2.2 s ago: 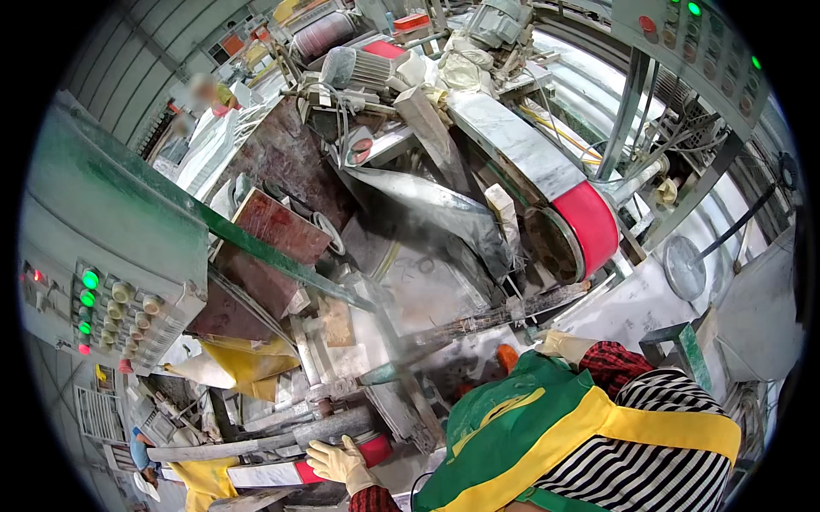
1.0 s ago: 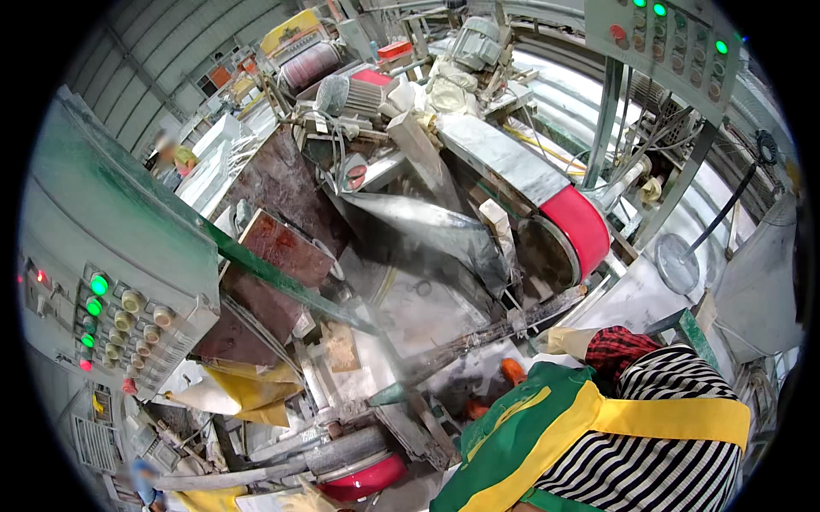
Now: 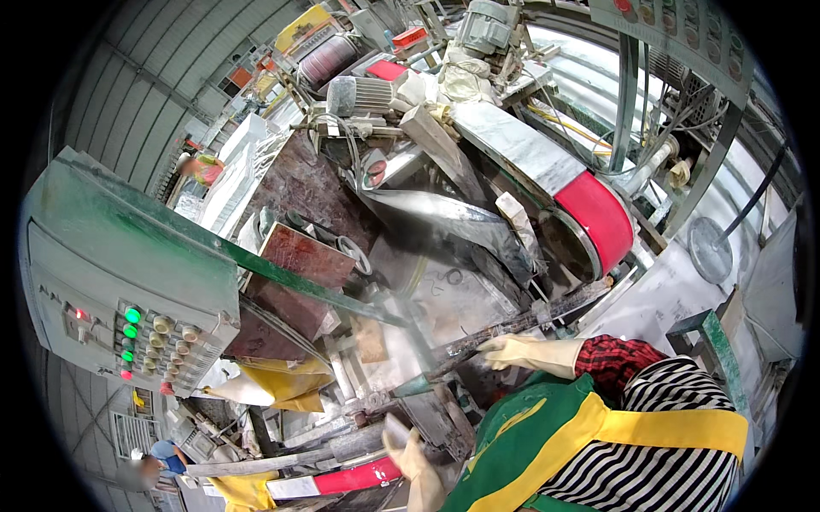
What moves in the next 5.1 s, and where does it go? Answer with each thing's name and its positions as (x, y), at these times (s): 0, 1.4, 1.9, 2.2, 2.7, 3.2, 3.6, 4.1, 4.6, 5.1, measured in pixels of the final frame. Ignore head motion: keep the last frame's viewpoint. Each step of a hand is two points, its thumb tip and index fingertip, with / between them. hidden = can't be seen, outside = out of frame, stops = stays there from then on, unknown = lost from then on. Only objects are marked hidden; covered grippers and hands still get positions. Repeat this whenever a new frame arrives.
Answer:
small white marble tile: (397, 431) (574, 188) (570, 186) (570, 186) hidden hidden hidden hidden hidden hidden
small white marble tile: hidden hidden hidden hidden (308, 492) (308, 492) (308, 492) (314, 487) (339, 479) (399, 379)
left hand: (417, 432)/(386, 430) (390, 408)/(374, 397) (367, 444)/(346, 446) (368, 441)/(343, 445) (379, 439)/(347, 443) (384, 439)/(352, 442) (384, 439)/(356, 443) (333, 470)/(319, 484) (365, 462)/(349, 472) (437, 379)/(397, 369)
right hand: (486, 357)/(477, 349) (581, 200)/(583, 188) (586, 329)/(586, 329) (595, 319)/(592, 316) (526, 343)/(517, 335) (586, 330)/(581, 323) (559, 334)/(552, 326) (573, 316)/(567, 306) (560, 335)/(553, 326) (456, 357)/(450, 346)

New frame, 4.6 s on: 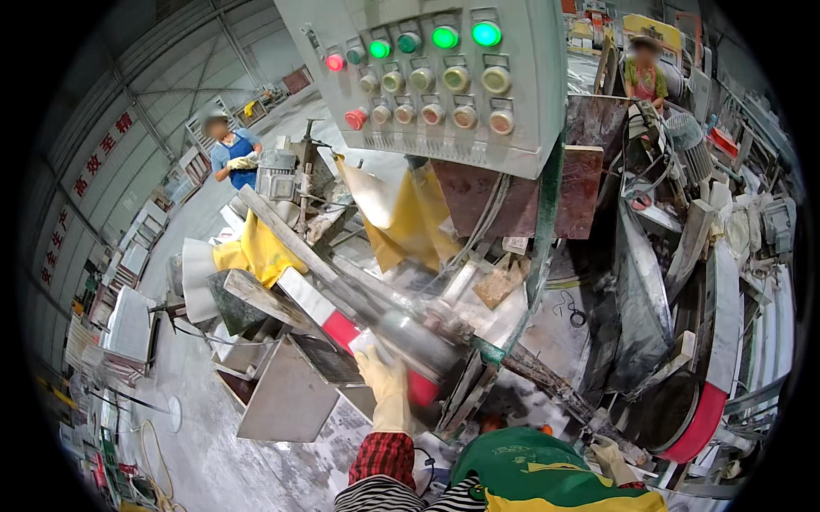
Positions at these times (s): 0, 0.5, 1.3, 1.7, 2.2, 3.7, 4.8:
small white marble tile: (366, 346) (544, 356) (720, 388) (713, 390) (713, 385) hidden hidden
left hand: (395, 356)/(372, 346) (547, 383)/(536, 342) (384, 366)/(389, 336) (391, 358)/(376, 334) (403, 344)/(387, 325) (417, 354)/(394, 337) (378, 333)/(352, 323)
right hand: (591, 448)/(592, 437) (569, 385)/(567, 370) (709, 393)/(723, 393) (703, 397)/(711, 399) (664, 416)/(669, 406) (596, 454)/(597, 446) (597, 446)/(598, 436)

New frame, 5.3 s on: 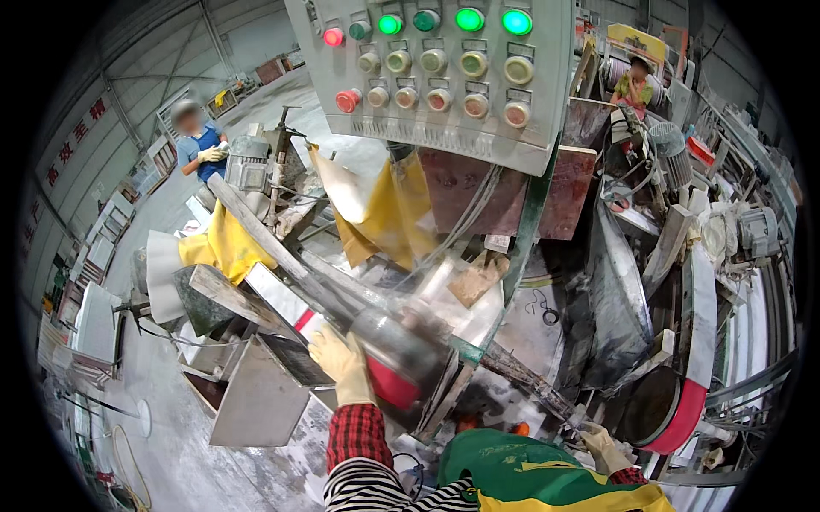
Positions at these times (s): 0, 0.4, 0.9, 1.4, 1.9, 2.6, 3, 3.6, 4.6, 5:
small white marble tile: (318, 330) (373, 367) (603, 364) (684, 388) (683, 390) (695, 384) hidden hidden hidden hidden
left hand: (352, 335)/(326, 326) (402, 384)/(375, 366) (582, 421)/(604, 387) (491, 380)/(491, 352) (424, 338)/(417, 317) (381, 345)/(359, 332) (384, 346)/(364, 333) (391, 352)/(369, 336) (357, 335)/(335, 327) (341, 323)/(317, 317)
right hand: (580, 434)/(581, 424) (555, 431)/(553, 420) (596, 388)/(611, 370) (681, 389)/(695, 399) (687, 399)/(693, 399) (584, 453)/(581, 452) (562, 418)/(561, 406) (576, 447)/(576, 439) (580, 447)/(577, 438) (576, 438)/(579, 423)

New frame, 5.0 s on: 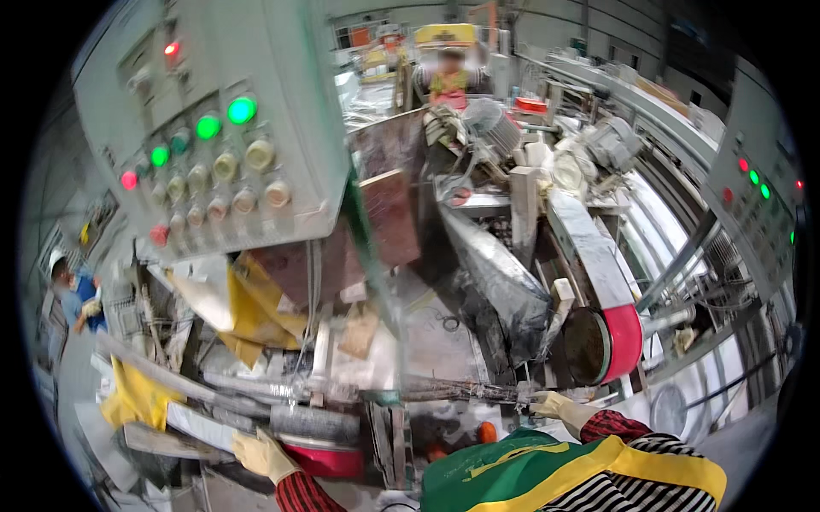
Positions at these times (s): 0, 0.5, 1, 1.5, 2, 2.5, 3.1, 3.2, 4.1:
small white marble tile: (236, 440) (317, 452) (542, 343) (604, 315) (601, 312) (618, 308) hidden hidden hidden
left hand: (258, 430)/(237, 433) (347, 452)/(312, 445) (525, 397)/(527, 361) (415, 404)/(401, 386) (330, 405)/(317, 394) (290, 436)/(268, 432) (302, 436)/(276, 432) (303, 436)/(277, 433) (315, 438)/(285, 432)
right hand: (532, 412)/(527, 398) (492, 419)/(487, 408) (545, 357)/(560, 334) (606, 316)/(626, 321) (617, 320)/(618, 314) (560, 443)/(558, 440) (498, 411)/(491, 400) (497, 415)/(490, 405) (538, 424)/(532, 415)

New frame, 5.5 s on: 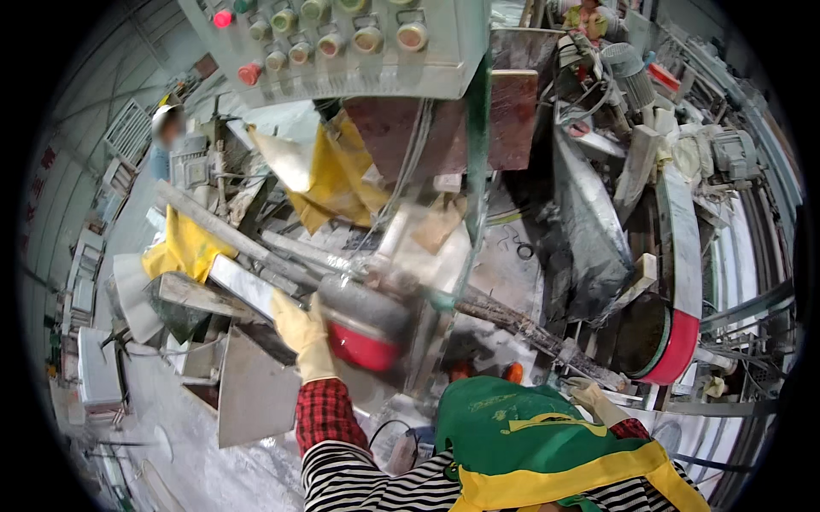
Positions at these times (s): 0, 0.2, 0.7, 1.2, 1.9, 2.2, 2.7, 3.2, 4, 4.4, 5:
small white marble tile: (273, 302) (274, 306) (319, 322) (574, 301) (685, 316) (690, 318) (694, 316) (694, 316) hidden hidden hidden
left hand: (315, 299)/(281, 291) (303, 301)/(277, 297) (347, 323)/(315, 319) (560, 350)/(570, 307) (517, 339)/(517, 313) (520, 336)/(522, 313) (466, 309)/(466, 288) (344, 301)/(326, 290) (354, 314)/(333, 305) (358, 318)/(334, 305) (366, 322)/(338, 305)
right hand: (570, 393)/(568, 384) (573, 383)/(571, 373) (543, 377)/(541, 365) (556, 329)/(572, 300) (671, 313)/(682, 331) (679, 330)/(688, 333) (631, 344)/(635, 332) (583, 399)/(586, 391) (560, 367)/(558, 355) (573, 380)/(573, 370) (569, 380)/(567, 370)

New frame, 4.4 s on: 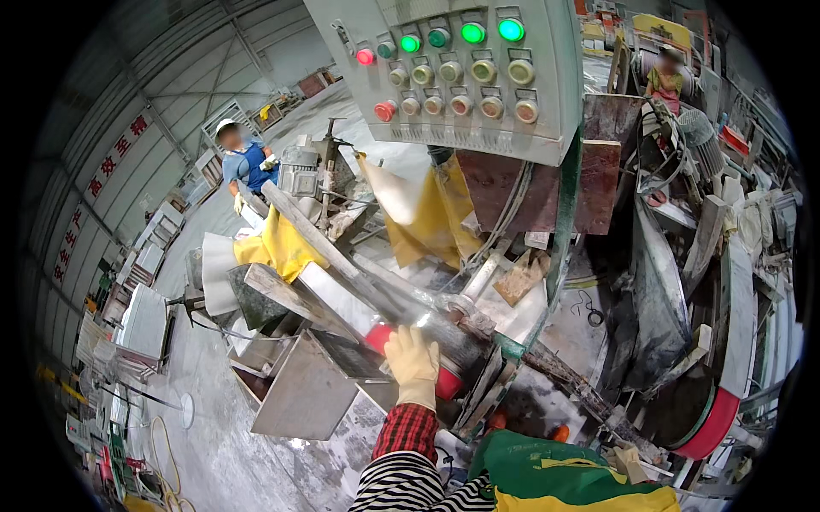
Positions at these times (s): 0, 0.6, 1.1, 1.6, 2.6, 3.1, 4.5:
small white marble tile: (361, 320) (361, 320) (361, 320) (361, 320) (382, 333) (375, 330) (741, 385)
left hand: (435, 345)/(417, 328) (441, 351)/(421, 330) (447, 354)/(426, 334) (451, 361)/(432, 339) (434, 340)/(411, 330) (390, 330)/(363, 322) (497, 363)/(493, 336)
right hand: (613, 447)/(615, 438) (609, 447)/(610, 437) (606, 448)/(607, 438) (605, 448)/(606, 439) (606, 451)/(606, 442) (600, 438)/(603, 427) (718, 382)/(726, 394)

